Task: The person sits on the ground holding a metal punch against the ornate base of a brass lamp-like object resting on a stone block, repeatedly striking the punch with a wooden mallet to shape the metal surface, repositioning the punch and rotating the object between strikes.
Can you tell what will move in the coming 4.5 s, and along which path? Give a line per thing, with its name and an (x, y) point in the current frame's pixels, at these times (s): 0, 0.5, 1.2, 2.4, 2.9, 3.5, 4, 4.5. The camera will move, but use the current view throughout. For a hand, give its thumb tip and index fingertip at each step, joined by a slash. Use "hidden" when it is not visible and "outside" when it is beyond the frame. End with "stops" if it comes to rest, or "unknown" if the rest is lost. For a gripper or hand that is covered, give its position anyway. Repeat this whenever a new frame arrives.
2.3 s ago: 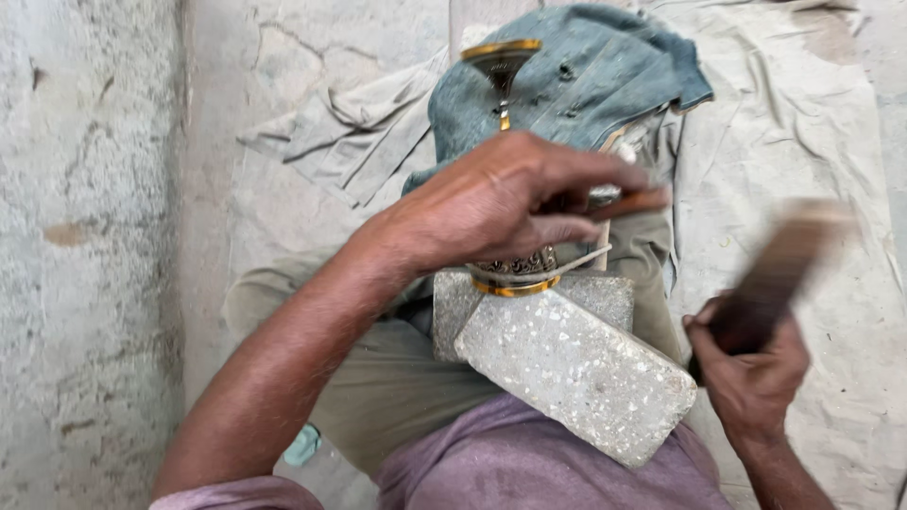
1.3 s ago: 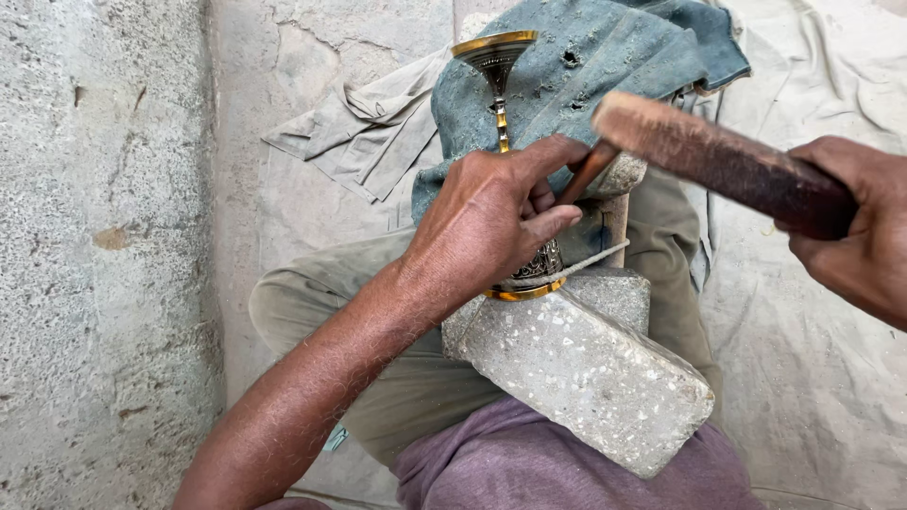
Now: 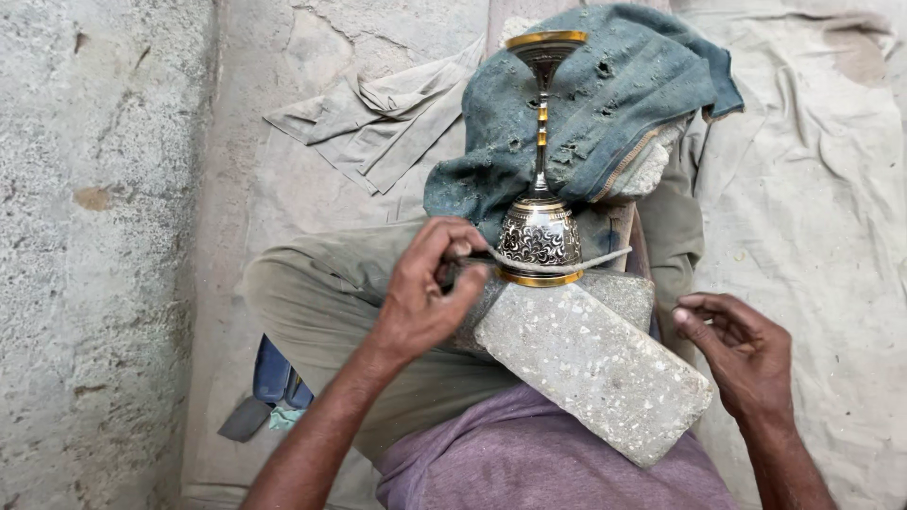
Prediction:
ornate brass goblet: (540, 210) (542, 214) (545, 216) (546, 223) (541, 222) (557, 215) (566, 210) (566, 210)
metal punch: (461, 264) (497, 245) hidden hidden hidden (516, 272) (366, 281) (495, 222)
wooden mallet stick: (641, 262) hidden hidden hidden hidden hidden hidden (658, 297)
left hand: (482, 267)/(479, 239) (538, 294)/(509, 197) (552, 290)/(505, 205) (531, 284)/(499, 249) (536, 302)/(528, 276) (542, 288)/(535, 261) (363, 298)/(372, 269) (499, 241)/(495, 199)
right hand: (682, 324)/(685, 302) (611, 311)/(606, 263) (596, 274)/(589, 236) (584, 233)/(576, 226) (572, 243)/(573, 216) (577, 249)/(560, 222) (675, 302)/(675, 272) (682, 370)/(690, 311)

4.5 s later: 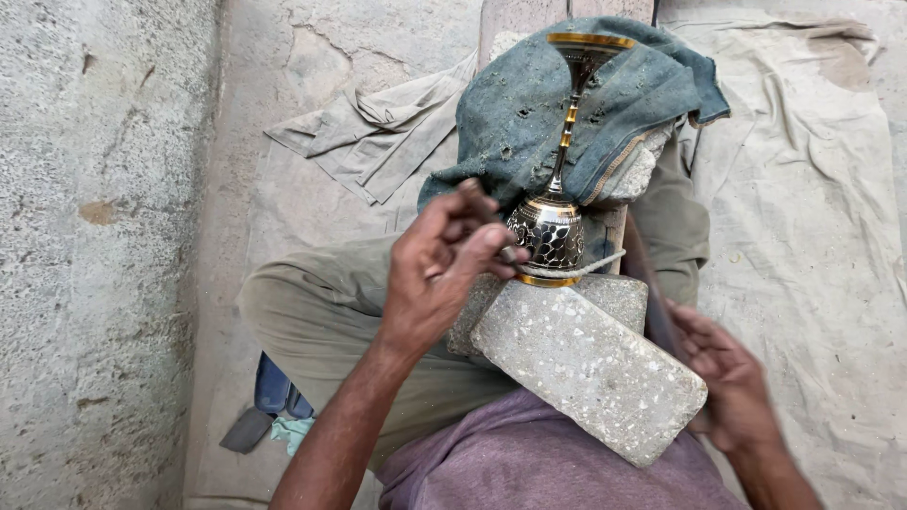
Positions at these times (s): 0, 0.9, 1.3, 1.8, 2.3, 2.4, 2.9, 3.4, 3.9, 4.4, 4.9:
metal punch: (490, 221) (549, 222) (533, 228) (541, 215) (541, 225) (545, 238) (542, 230) (348, 281) (570, 235) (569, 224) (578, 228)
wooden mallet stick: (652, 295) (757, 177) (785, 125) (745, 150) (716, 121) (685, 214) (727, 205) (677, 288) (746, 290) (712, 240) (711, 226)
left hand: (495, 239)/(490, 199) (558, 257)/(545, 191) (554, 260)/(539, 203) (557, 252)/(541, 190) (556, 254)/(541, 208) (556, 254)/(545, 216) (551, 253)/(538, 203) (343, 300)/(337, 273) (575, 267)/(576, 211) (577, 252)/(570, 201) (578, 255)/(579, 206)
right hand: (677, 365)/(684, 308) (781, 273)/(803, 202) (824, 254)/(845, 226) (805, 232)/(816, 195) (795, 232)/(792, 176) (794, 235)/(774, 163) (832, 254)/(816, 171) (664, 349)/(680, 324) (710, 349)/(729, 304) (734, 312)/(750, 274) (763, 294)/(744, 254)

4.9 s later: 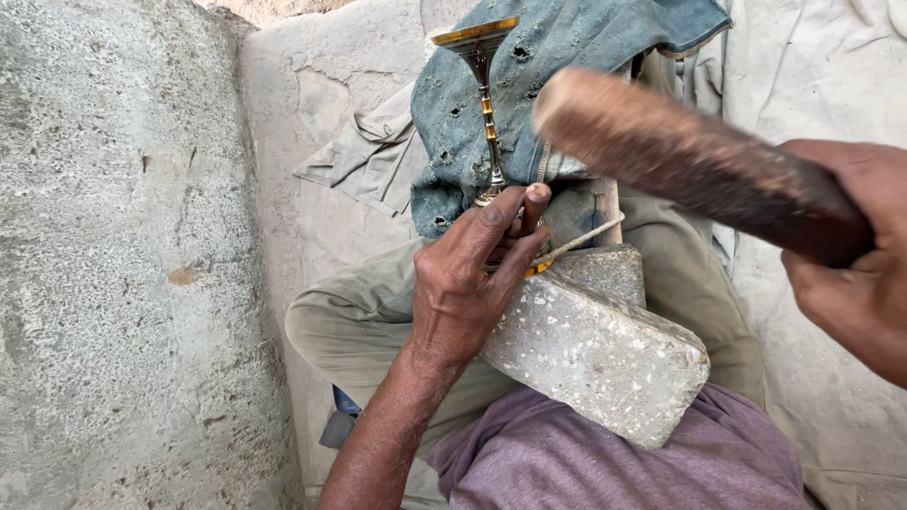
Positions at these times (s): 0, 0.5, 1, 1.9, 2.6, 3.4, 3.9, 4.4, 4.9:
metal punch: (533, 211) (537, 208) (542, 206) (550, 206) (557, 206) (554, 212) (576, 217) (578, 225) (590, 233)
wooden mallet stick: (706, 167) (694, 166) (749, 128) (796, 114) (744, 187) (886, 232) (812, 197) (754, 250) (825, 252)
left hand: (543, 237)/(524, 189) (543, 239)/(529, 183) (544, 237)/(535, 178) (550, 241)/(553, 181) (550, 240)/(551, 182) (548, 246)/(557, 186) (559, 256)/(585, 189) (564, 260)/(592, 188) (566, 270)/(608, 205)
right hand: (785, 233)/(750, 191) (785, 214)/(769, 162) (792, 207)/(806, 146) (791, 224)/(801, 195) (790, 234)/(788, 202) (770, 275)/(794, 247) (744, 302)/(782, 279) (762, 323)/(785, 302) (750, 312)/(785, 298)

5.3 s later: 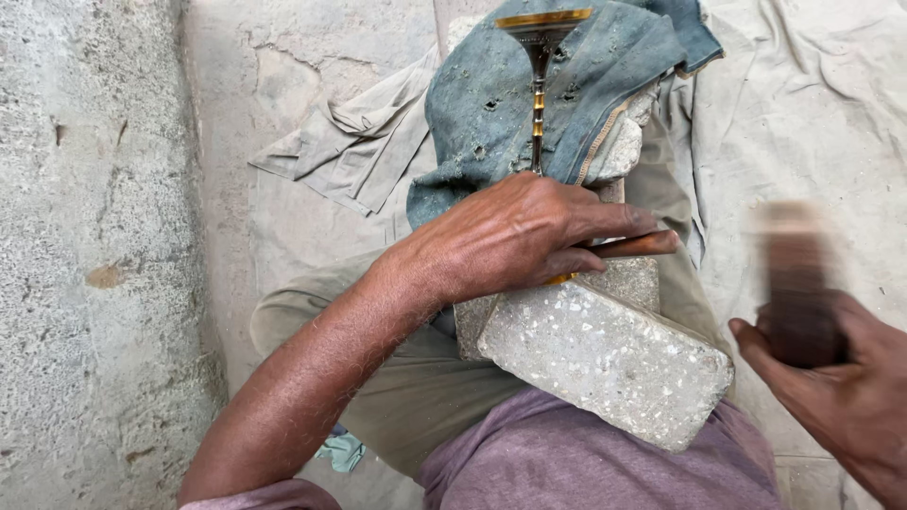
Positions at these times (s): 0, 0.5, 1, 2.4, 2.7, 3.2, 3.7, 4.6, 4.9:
metal punch: (631, 246) (636, 252) (637, 255) (638, 260) (640, 260) (505, 143) (547, 207) (545, 203) (551, 211)
wooden mallet stick: (799, 286) (857, 332) (855, 348) (849, 344) (855, 338) (775, 298) (809, 276) (672, 169) (651, 180)
left hand: (599, 275)/(656, 216) (609, 279)/(669, 230) (614, 285)/(683, 238) (604, 282)/(667, 235) (606, 279)/(670, 233) (522, 195)/(519, 109) (559, 237)/(545, 173) (558, 231)/(539, 176) (562, 234)/(550, 183)
right hand: (746, 344)/(775, 326) (749, 323)/(774, 329) (762, 328)/(788, 324) (771, 306)/(804, 308) (762, 298)/(787, 302) (732, 316)/(750, 300) (762, 250)/(778, 235) (789, 219)/(768, 155) (776, 229)/(746, 162)

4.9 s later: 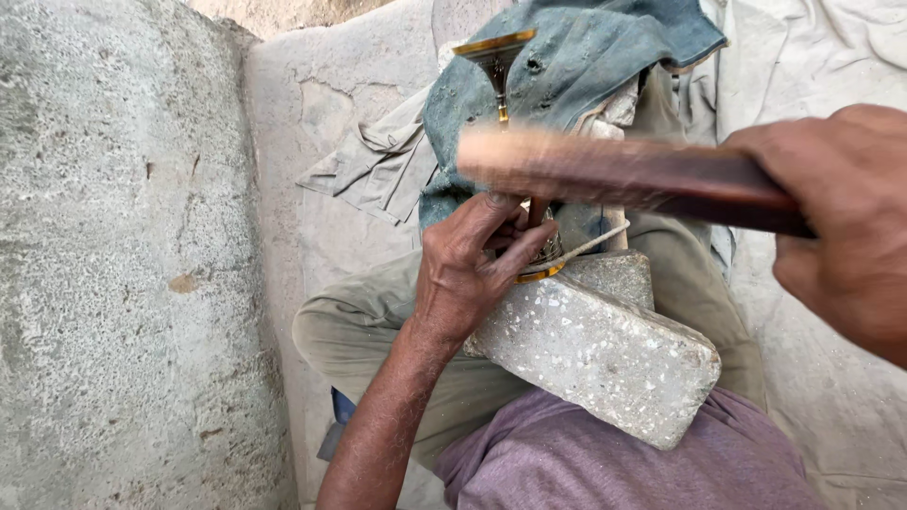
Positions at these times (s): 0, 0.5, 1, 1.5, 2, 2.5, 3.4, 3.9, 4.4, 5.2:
metal punch: (537, 213) (548, 201) (554, 202) (562, 201) (566, 205) (572, 203) (580, 206) (562, 207) (564, 217) (575, 218)
wooden mallet stick: (638, 177) (639, 151) (719, 102) (743, 106) (727, 197) (755, 188) (793, 182) (852, 186) (766, 217) (764, 222)
left hand: (551, 234)/(534, 187) (553, 236)/(546, 180) (560, 238)/(558, 174) (561, 241)/(560, 175) (561, 243)/(566, 174) (560, 247)/(578, 181) (566, 246)/(587, 181) (563, 246)/(574, 185) (564, 252)/(573, 189) (565, 252)/(581, 191)
right hand: (773, 220)/(730, 153) (754, 215)/(732, 155) (744, 196)/(738, 122) (745, 214)/(750, 175) (823, 249)/(805, 210) (807, 246)/(804, 200) (808, 258)/(831, 215) (780, 275)/(799, 257) (798, 278)/(815, 244) (843, 264)/(841, 233)

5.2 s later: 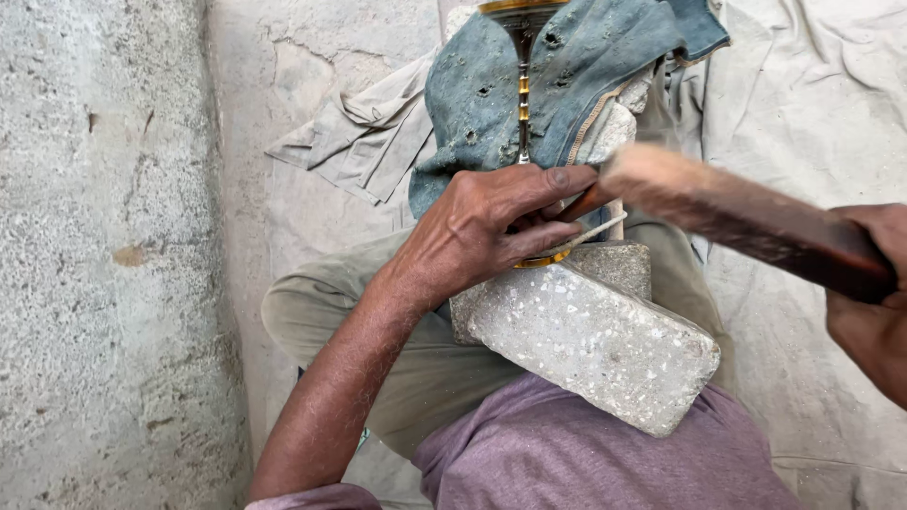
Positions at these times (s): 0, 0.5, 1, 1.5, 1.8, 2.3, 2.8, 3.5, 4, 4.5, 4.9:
metal punch: (585, 201) (591, 202) (364, 236) (487, 276) (506, 275) (507, 271) (549, 373) (540, 342) (535, 322) (505, 183) (526, 152)
wooden mallet stick: (748, 220) (801, 202) (702, 283) (645, 270) (645, 270) (645, 270) (645, 270) (657, 254) (724, 296) (725, 287) (841, 241)
left hand: (572, 237)/(595, 173) (575, 241)/(601, 179) (373, 247)/(353, 207) (484, 287)/(484, 244) (515, 289)/(509, 249) (513, 284)/(510, 245) (585, 394)/(543, 354) (594, 438)/(598, 406) (526, 350)/(541, 317) (522, 216)/(505, 151) (549, 190)/(536, 117)
right hand: (821, 263)/(822, 232) (806, 266)/(824, 239) (711, 331)/(727, 284) (541, 413)/(564, 345) (545, 392)/(577, 338) (571, 360)/(578, 329) (544, 398)/(540, 326) (705, 306)/(691, 286) (720, 344)/(738, 294) (720, 318)/(726, 292) (766, 293)/(789, 239)

